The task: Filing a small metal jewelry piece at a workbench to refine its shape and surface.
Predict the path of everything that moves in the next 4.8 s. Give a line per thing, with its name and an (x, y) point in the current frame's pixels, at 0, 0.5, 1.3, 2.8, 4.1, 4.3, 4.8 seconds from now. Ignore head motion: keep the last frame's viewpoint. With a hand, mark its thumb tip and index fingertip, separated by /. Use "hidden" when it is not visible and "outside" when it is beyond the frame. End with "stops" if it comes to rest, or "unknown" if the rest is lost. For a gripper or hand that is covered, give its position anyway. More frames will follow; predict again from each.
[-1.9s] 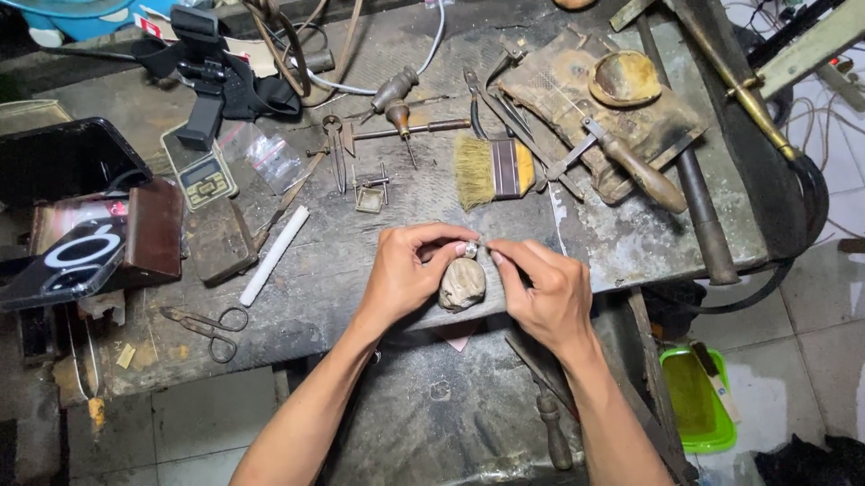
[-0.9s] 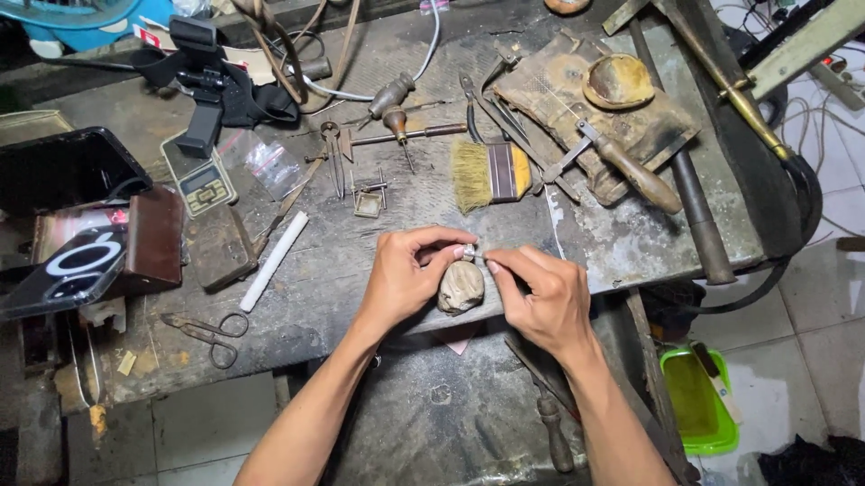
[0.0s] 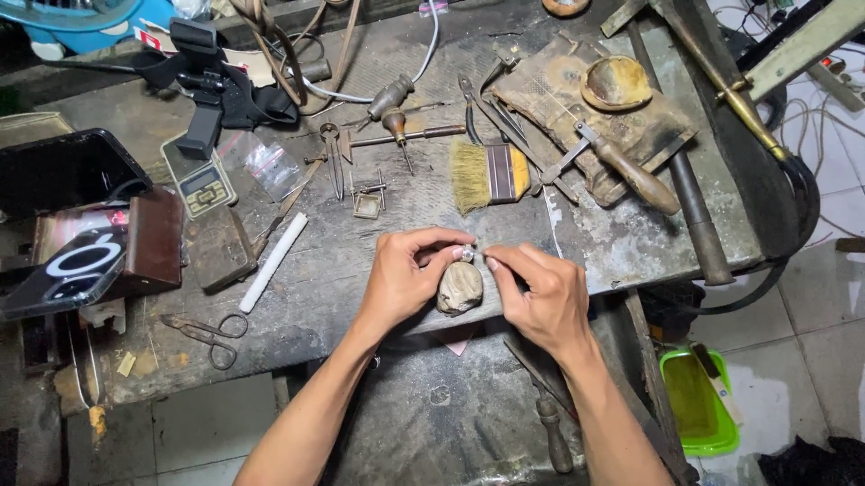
right hand: (492, 260)/(482, 263) (494, 257)/(483, 259) (493, 263)/(483, 264) (513, 256)/(498, 254) (504, 259)/(490, 259) stops

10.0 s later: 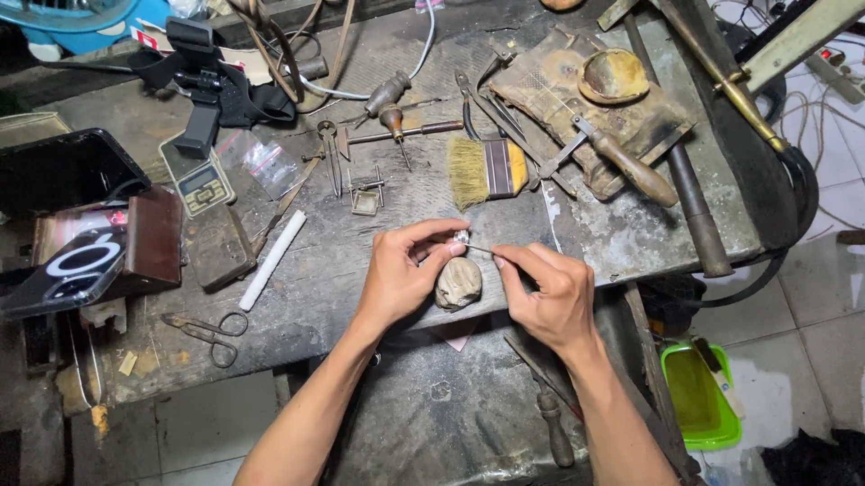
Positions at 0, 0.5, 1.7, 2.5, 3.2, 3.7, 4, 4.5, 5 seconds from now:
small silver ring: (461, 238) (461, 236) (459, 277) (474, 273) (473, 273) (460, 271) (451, 257) (456, 223) (462, 231)
thin metal needle file: (485, 250) (488, 248) (504, 261) (505, 262) (506, 263) (503, 264) (498, 262) (487, 245) (488, 245)
left hand: (462, 245)/(467, 222) (462, 245)/(457, 204) (464, 279)/(418, 253) (468, 276)/(443, 236) (479, 299)/(473, 259) (454, 273)/(459, 258) (442, 255)/(451, 234) (461, 234)/(452, 203) (468, 245)/(461, 214)

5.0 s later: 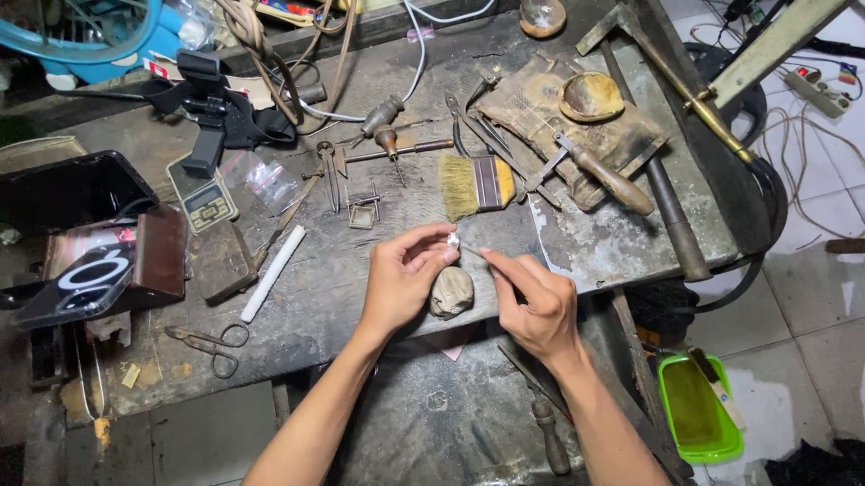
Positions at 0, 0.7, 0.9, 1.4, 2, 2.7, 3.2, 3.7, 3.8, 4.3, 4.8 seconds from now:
left hand: (458, 253)/(452, 225) (457, 256)/(462, 237) stops

